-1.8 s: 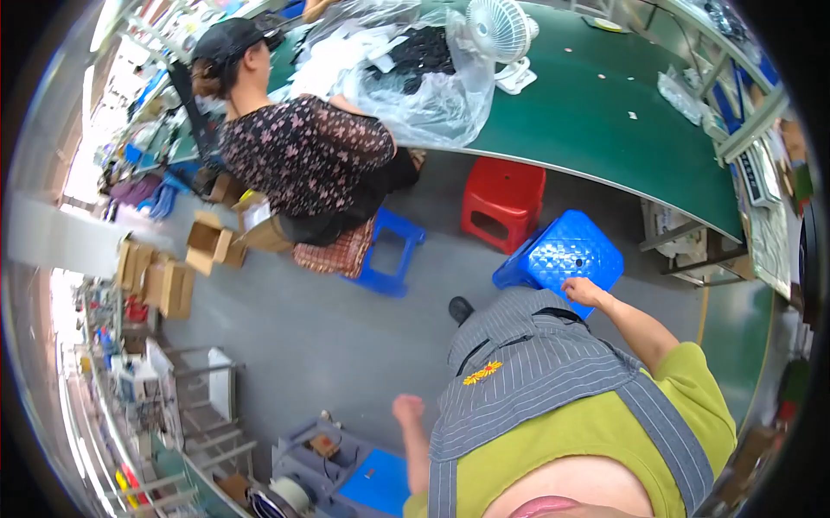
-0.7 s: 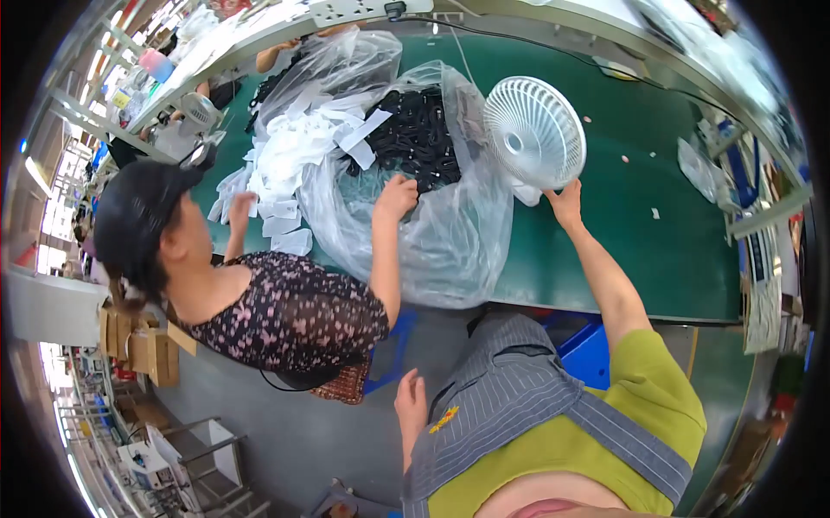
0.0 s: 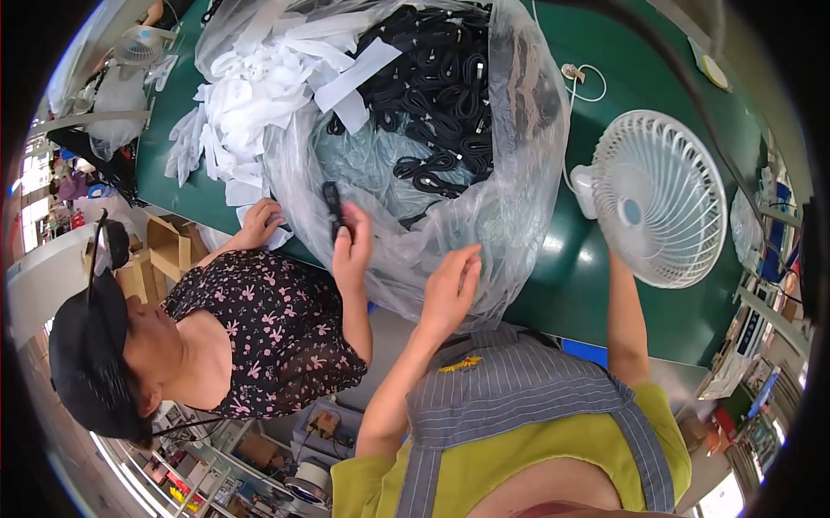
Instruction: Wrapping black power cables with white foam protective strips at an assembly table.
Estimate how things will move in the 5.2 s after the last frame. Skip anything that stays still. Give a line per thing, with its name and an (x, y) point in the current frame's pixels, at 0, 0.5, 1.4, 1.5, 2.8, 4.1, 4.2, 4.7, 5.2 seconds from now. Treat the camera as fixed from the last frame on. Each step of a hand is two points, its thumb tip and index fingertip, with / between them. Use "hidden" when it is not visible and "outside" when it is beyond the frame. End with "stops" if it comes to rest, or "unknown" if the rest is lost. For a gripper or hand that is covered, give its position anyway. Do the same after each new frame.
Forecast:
white desk fan: (655, 198) (654, 181) stops
coiled black cable: hidden hidden (481, 202) (482, 202) (511, 230) (501, 234) (505, 229) (499, 245) (499, 227)
white foam sleeve: (358, 74) (365, 66) (424, 211) (425, 211) (428, 203) (455, 198) (455, 206) (463, 230) (452, 201)
left hand: (476, 265)/(476, 246) (363, 92)/(354, 78) (428, 216)/(426, 210) (428, 217)/(426, 212) (457, 229)/(458, 225) (459, 213)/(457, 212) (441, 203)/(441, 203) (463, 214)/(461, 213) (472, 219)/(471, 217)
right hand: (595, 200)/(609, 185) (547, 253)/(546, 241) (471, 208)/(484, 196) (472, 208)/(486, 195) (514, 246)/(519, 225) (502, 239)/(500, 225) (509, 243)/(509, 225) (498, 256)/(499, 232) (484, 248)/(513, 194)

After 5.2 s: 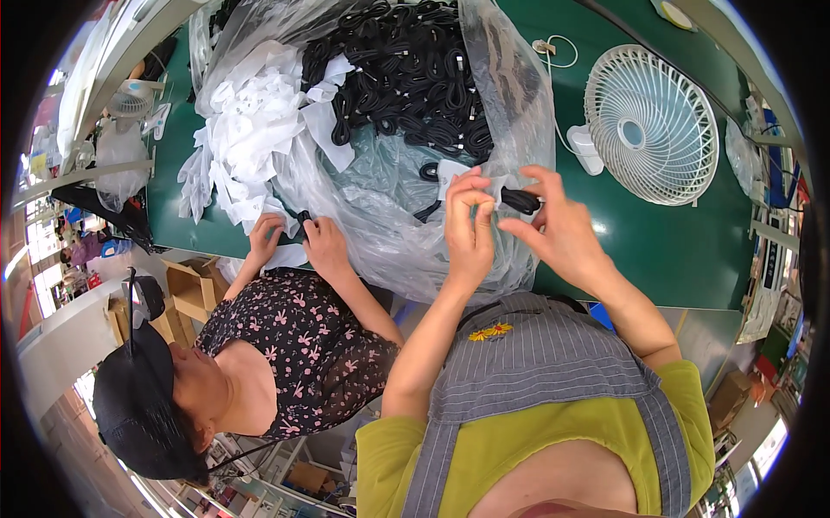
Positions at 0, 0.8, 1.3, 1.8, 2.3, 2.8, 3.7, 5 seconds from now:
white foam sleeve: (469, 183) (561, 189) (614, 207) stops
bunch of white foam sleeves: hidden hidden (275, 114) (418, 169) (493, 222) (518, 233) stops
coiled black cable: hidden hidden hidden hidden hidden hidden (488, 132) (512, 218)
left hand: (491, 198)/(489, 197) (297, 132)/(255, 105) (286, 128)/(279, 117) (456, 180)/(447, 161) (503, 245)/(510, 218) (494, 228)/(491, 204) (494, 226)/(491, 212) (487, 226)/(484, 225)
right hand: (507, 223)/(524, 168) (598, 201)/(595, 198) (636, 220)/(638, 202) (483, 233)/(477, 222) (549, 219)/(545, 205) (501, 173)/(504, 165) (496, 136)/(491, 117) (522, 227)/(512, 208)

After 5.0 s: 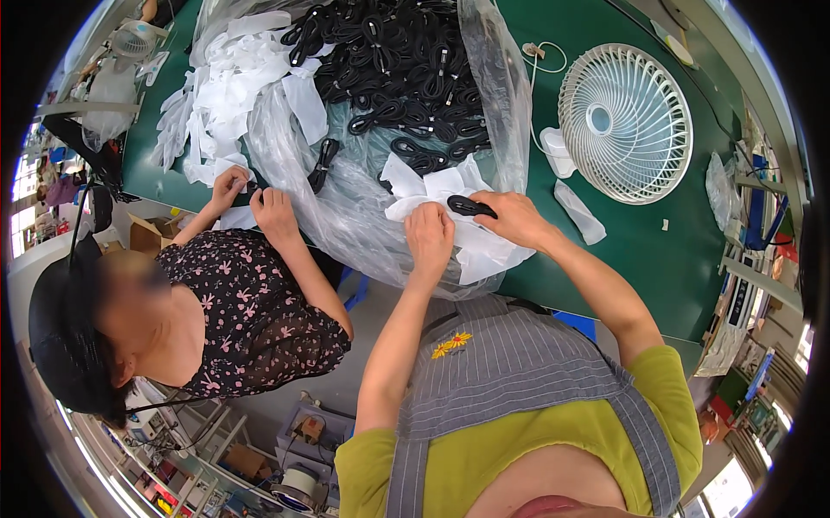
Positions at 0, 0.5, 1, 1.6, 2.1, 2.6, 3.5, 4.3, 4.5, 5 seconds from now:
coiled black cable: (471, 207) (482, 223) hidden hidden hidden hidden hidden hidden hidden hidden
white foam sleeve: (418, 207) (453, 207) (525, 207) (603, 207) stops
coiled black cable: hidden hidden hidden (378, 107) (510, 205) (509, 185) (508, 188) (514, 212) (510, 208) (511, 198)
white foam sleeve: hidden hidden hidden hidden hidden hidden (441, 186) (475, 185) (472, 168) (468, 164)
left hand: (445, 214)/(442, 211) (458, 216)/(455, 210) (516, 209)/(512, 195) (392, 115)/(381, 98) (490, 196)/(493, 174) (408, 120)/(413, 95) (451, 200)/(448, 192) (481, 195)/(479, 186) (480, 190)/(480, 180) (486, 181)/(489, 161)
right hand: (480, 217)/(473, 197) (477, 230)/(477, 208) (520, 213)/(522, 184) (581, 227)/(596, 207) (532, 209)/(529, 192) (514, 190)/(512, 189) (512, 195)/(512, 193) (523, 225)/(529, 209) (519, 224)/(524, 206) (522, 213)/(520, 190)

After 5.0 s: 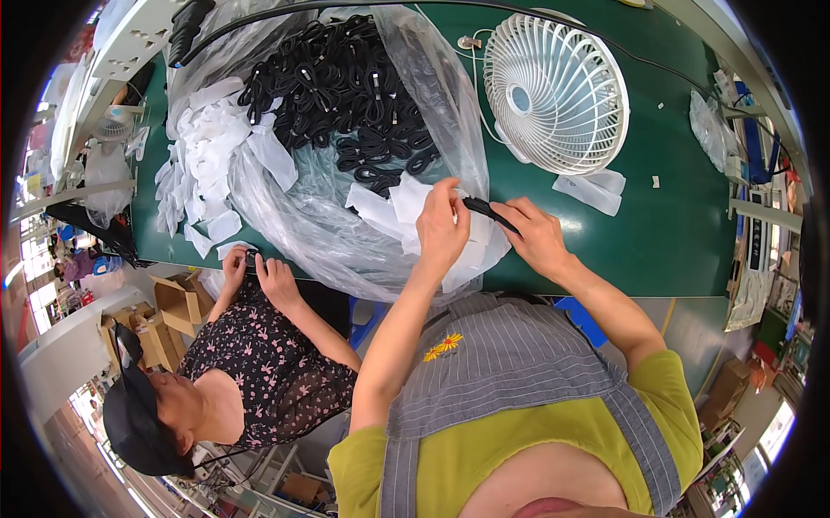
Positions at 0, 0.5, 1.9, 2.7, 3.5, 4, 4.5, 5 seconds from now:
coiled black cable: (489, 212) (497, 194) hidden hidden hidden hidden hidden hidden
white foam sleeve: (434, 194) (424, 182) (583, 216) (600, 219) stops
coiled black cable: hidden hidden (358, 145) (519, 211) (492, 198) (476, 187) (470, 215) (477, 201)
white foam sleeve: hidden hidden hidden hidden (413, 217) (394, 247) (428, 203) (428, 226)
left hand: (461, 200)/(459, 180) (468, 204)/(471, 181) (372, 160)/(370, 141) (428, 194)/(430, 187) (427, 204)/(425, 202) (394, 213)/(409, 210) (399, 193)/(403, 192) (394, 221)/(396, 219)
right hand: (504, 224)/(496, 202) (495, 205)/(493, 188) (603, 212)/(604, 200) (519, 225)/(518, 216) (492, 212)/(490, 210) (472, 199)/(459, 198) (462, 224)/(449, 222) (452, 227)/(461, 218)

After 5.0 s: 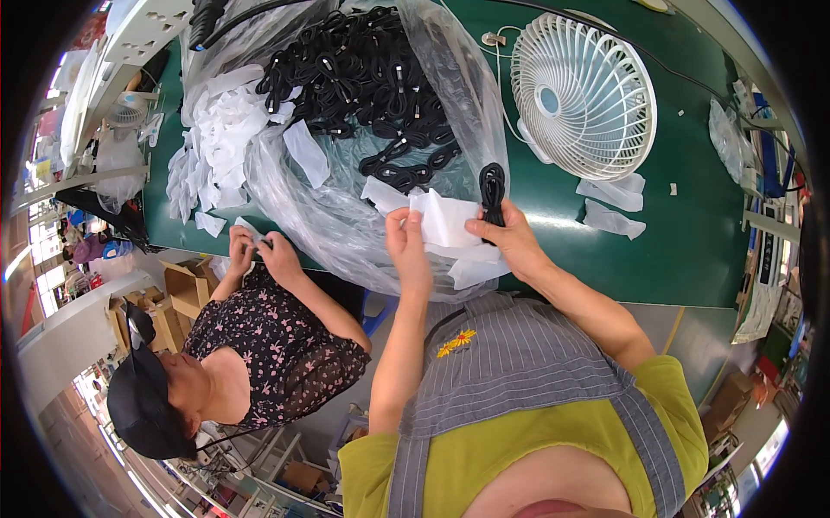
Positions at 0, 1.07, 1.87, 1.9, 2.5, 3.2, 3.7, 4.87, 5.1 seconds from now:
coiled black cable: (493, 197) (513, 223) (514, 231) (514, 231) (515, 230) (510, 229) (509, 213) hidden hidden
white foam sleeve: (444, 219) (457, 225) (453, 234) (453, 234) (476, 205) (474, 200) (514, 217) (608, 192) (608, 192)
coiled black cable: hidden hidden hidden hidden hidden hidden hidden (508, 211) (537, 250)
left hand: (410, 213)/(412, 211) (469, 226)/(469, 219) (478, 228)/(481, 220) (478, 228)/(482, 219) (481, 230)/(486, 216) (476, 219)/(478, 207) (489, 214)/(490, 203) (501, 220)/(489, 211) (489, 257)/(490, 243)
right hand: (467, 221)/(476, 213) (518, 236)/(519, 212) (528, 245)/(522, 224) (526, 245)/(521, 224) (513, 239)/(514, 225) (508, 233)/(507, 233) (515, 240)/(518, 201) (517, 227)/(513, 210) (543, 261)/(543, 243)

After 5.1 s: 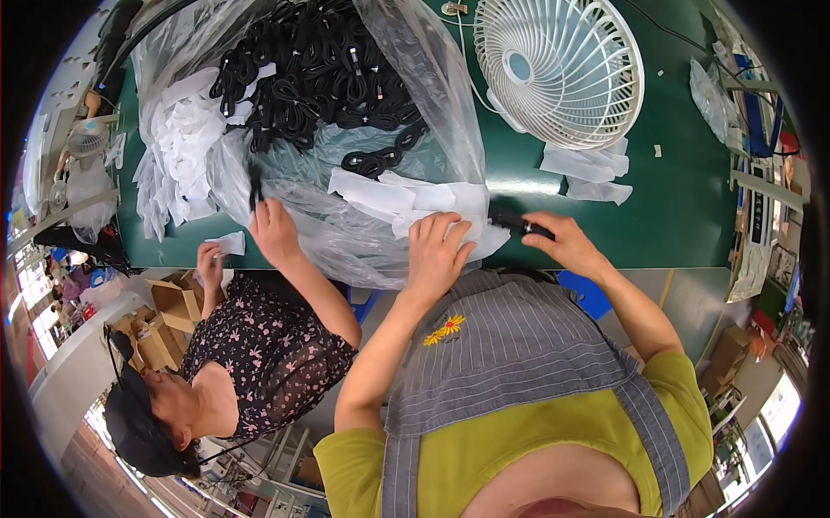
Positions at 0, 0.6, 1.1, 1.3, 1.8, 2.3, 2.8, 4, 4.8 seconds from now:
coiled black cable: (519, 225) (504, 230) (506, 207) hidden hidden hidden hidden hidden hidden
white foam sleeve: (454, 227) (481, 224) (503, 194) (521, 199) (558, 174) stops
coiled black cable: hidden hidden hidden hidden (360, 119) (504, 183) (517, 223) (502, 212) (513, 213)
white foam sleeve: hidden hidden hidden hidden (471, 246) (471, 246) (490, 235) (434, 221) (445, 182)
left hand: (468, 238)/(467, 223) (474, 229)/(472, 224) (499, 207)/(493, 201) (511, 207)/(504, 201) (375, 127)/(377, 110) (487, 184)/(479, 168) (482, 236)/(476, 229) (461, 212)/(459, 209) (468, 214)/(470, 206)
right hand: (526, 237)/(524, 217) (497, 241)/(493, 219) (514, 223)/(520, 167) (512, 212)/(517, 156) (589, 193)/(595, 175) (509, 198)/(498, 183) (504, 237)/(508, 230) (523, 224)/(511, 198) (502, 222)/(517, 200)

